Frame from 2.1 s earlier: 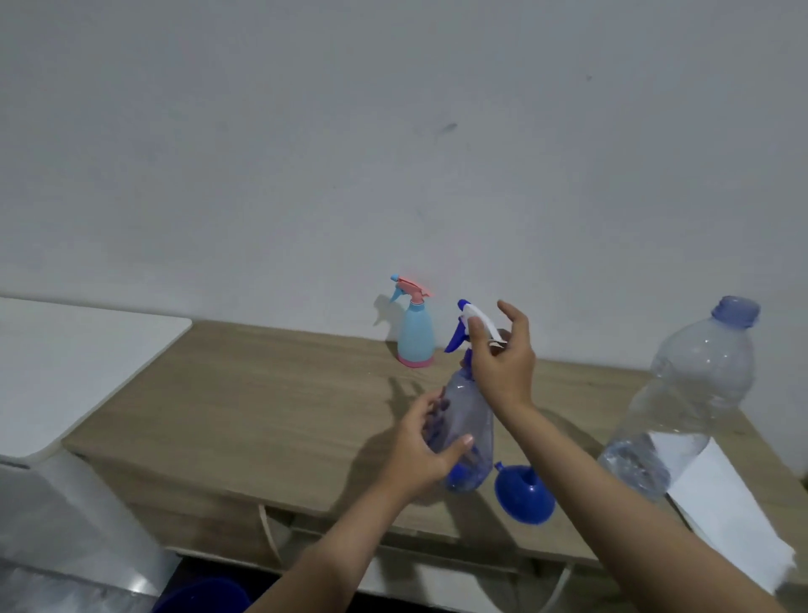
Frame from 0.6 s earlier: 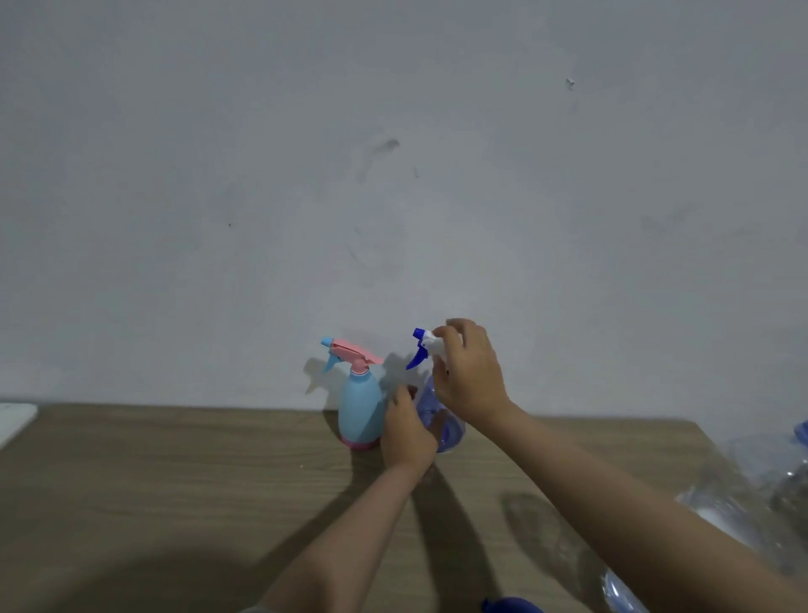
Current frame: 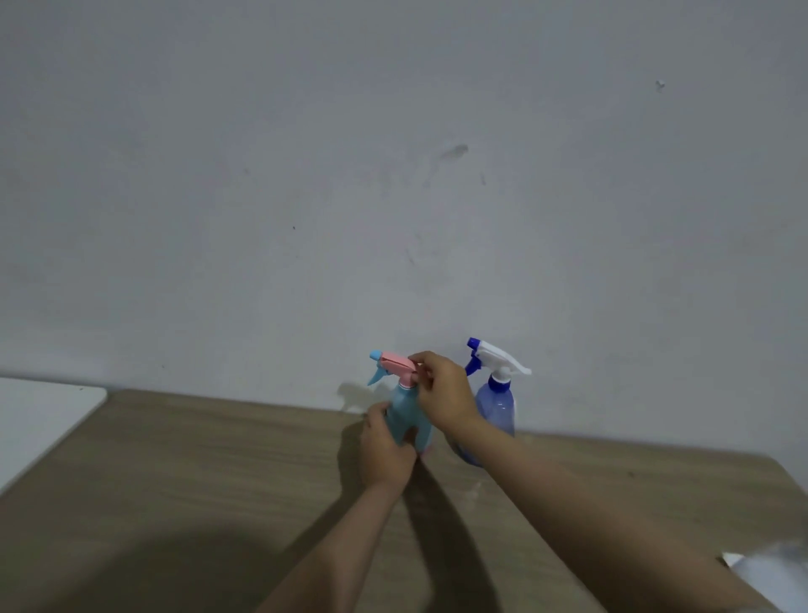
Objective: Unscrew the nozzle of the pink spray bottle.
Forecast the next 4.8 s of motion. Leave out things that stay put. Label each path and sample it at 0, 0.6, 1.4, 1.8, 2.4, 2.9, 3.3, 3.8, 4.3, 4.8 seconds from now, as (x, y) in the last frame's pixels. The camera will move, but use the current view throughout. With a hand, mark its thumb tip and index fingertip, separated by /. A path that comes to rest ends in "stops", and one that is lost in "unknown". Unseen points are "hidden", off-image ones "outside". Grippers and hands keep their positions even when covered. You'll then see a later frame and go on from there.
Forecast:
light blue bottle with pink base: (407, 418) (531, 522) (539, 551) (535, 547) (543, 553) (536, 554) (537, 552) (542, 550) (554, 551) (553, 545)
pink spray nozzle with light blue trigger: (398, 367) (536, 457) (576, 500) (581, 509) (593, 518) (594, 518) (599, 521) (616, 497) (800, 468) outside
left hand: (415, 432)/(393, 409) (553, 554)/(512, 505) (571, 599)/(530, 529) (570, 589)/(526, 520) (570, 585)/(531, 527) (555, 590)/(528, 522) (561, 589)/(531, 522) (584, 594)/(535, 533) (584, 590)/(539, 544) (579, 587)/(533, 537)
right hand: (416, 373)/(410, 360) (557, 462)/(547, 446) (545, 511)/(571, 498) (551, 517)/(564, 502) (555, 523)/(577, 501) (549, 522)/(574, 502) (552, 526)/(575, 502) (565, 490)/(572, 475) (683, 451)/(709, 449) outside

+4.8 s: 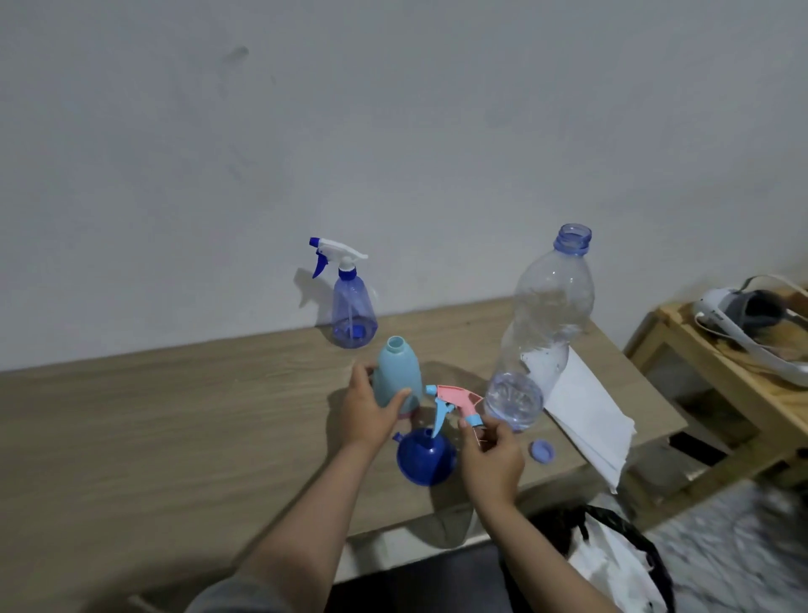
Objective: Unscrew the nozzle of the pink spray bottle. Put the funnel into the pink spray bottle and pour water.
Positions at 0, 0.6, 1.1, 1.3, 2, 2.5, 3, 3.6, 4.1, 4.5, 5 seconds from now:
light blue bottle with pink base: (398, 374) (398, 374) (398, 375) (397, 375) (397, 376) (396, 378) (396, 378) (396, 382) (395, 381) (407, 386) (407, 388)
blue plastic funnel: (427, 456) (427, 456) (419, 456) (424, 443) (452, 383) (436, 343) (407, 309) (397, 324) stops
large clear plastic water bottle: (540, 329) (540, 329) (540, 329) (540, 329) (540, 329) (540, 329) (540, 329) (540, 329) (540, 329) (540, 329) (526, 315)
left hand: (410, 390)/(378, 370) (411, 389)/(378, 367) (411, 390)/(378, 368) (411, 390)/(378, 368) (408, 390)/(378, 369) (408, 394)/(379, 370) (409, 391)/(376, 367) (407, 396)/(375, 367) (417, 385)/(371, 361) (434, 340)/(366, 305) (428, 338)/(376, 306)
right hand: (468, 419)/(475, 422) (458, 428)/(462, 415) (418, 484)/(416, 422) (419, 468)/(428, 416) (448, 386)/(453, 340) (428, 342)/(454, 318) (391, 328)/(428, 295) (381, 346)/(414, 299) (406, 348)/(439, 299) (526, 314)/(602, 275) (505, 285)/(560, 230)

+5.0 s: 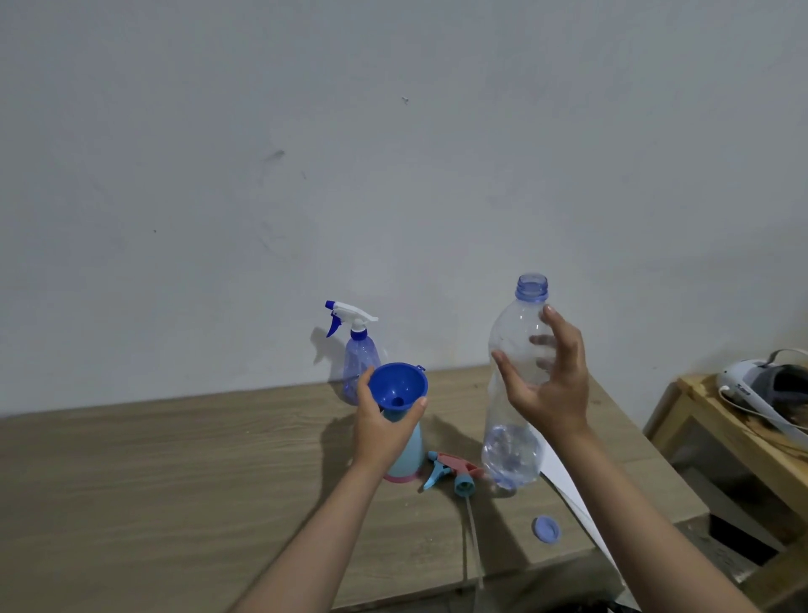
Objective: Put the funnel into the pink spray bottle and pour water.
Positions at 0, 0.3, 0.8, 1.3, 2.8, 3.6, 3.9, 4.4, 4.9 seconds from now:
large clear plastic water bottle: (520, 383) (508, 380) (531, 483) (540, 468) (556, 462) (519, 376) (526, 394) (520, 394) (524, 385)
right hand: (494, 355)/(544, 306) (462, 330)/(488, 258) (444, 427)/(430, 366) (440, 423)/(420, 371) (451, 433)/(425, 381) (492, 345)/(530, 286) (513, 374)/(561, 328) (500, 379)/(544, 321) (409, 396)/(403, 350)

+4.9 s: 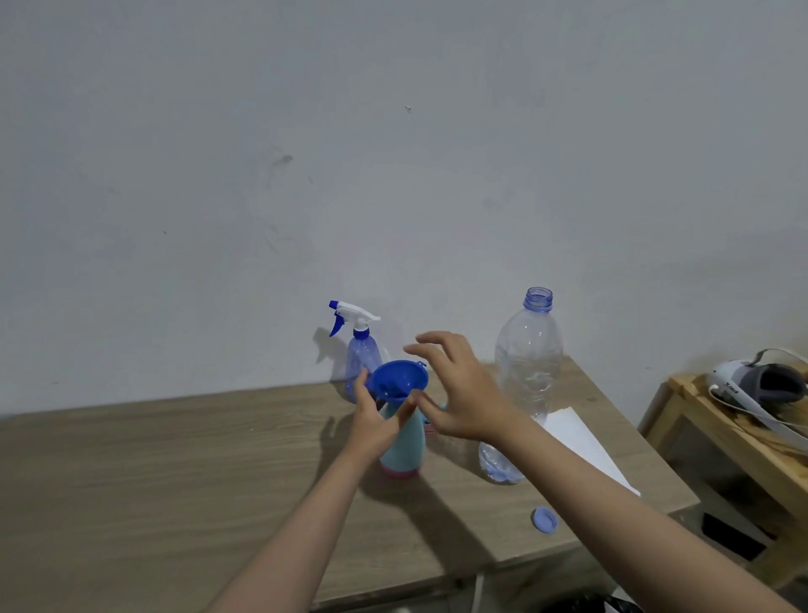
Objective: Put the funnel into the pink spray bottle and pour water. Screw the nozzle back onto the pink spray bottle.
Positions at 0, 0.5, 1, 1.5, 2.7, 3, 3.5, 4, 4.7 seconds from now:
light blue bottle with pink base: (404, 444) (401, 437) (370, 444) stops
pink spray nozzle with light blue trigger: (431, 427) (431, 427) (431, 427) (431, 427) (391, 370) (386, 338) (392, 316) (379, 298) (369, 384)
blue plastic funnel: (398, 380) (384, 373) (445, 458) (456, 503) (450, 490) stops
left hand: (416, 401)/(373, 370) (412, 431)/(393, 411) (382, 443)/(360, 417) stops
right hand: (414, 390)/(409, 345) (381, 404)/(371, 353) (436, 482)/(450, 441) (448, 517)/(478, 479) (390, 367)/(394, 359) (405, 333)/(381, 289) (393, 321)/(398, 302) (380, 303)/(389, 284) (374, 392)/(380, 377)

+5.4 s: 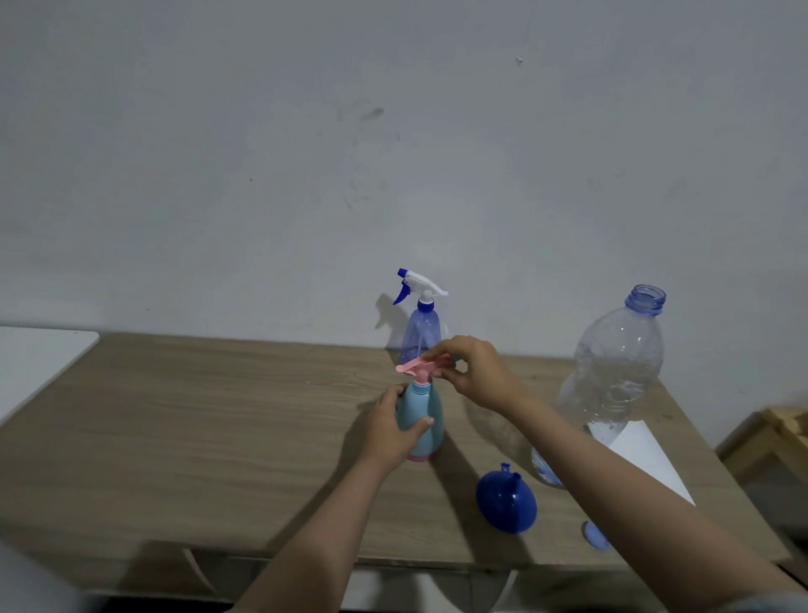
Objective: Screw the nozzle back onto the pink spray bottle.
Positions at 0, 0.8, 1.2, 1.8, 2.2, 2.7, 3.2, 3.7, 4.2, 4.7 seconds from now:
pink spray nozzle with light blue trigger: (425, 367) (432, 366) (426, 359) (412, 360) (409, 364) (418, 366) stops
right hand: (432, 373)/(423, 359) (422, 399)/(429, 394) (417, 390)/(426, 379) (419, 392)/(433, 377) (418, 393)/(430, 378) (419, 393)/(426, 385) (416, 392)/(425, 382) stops

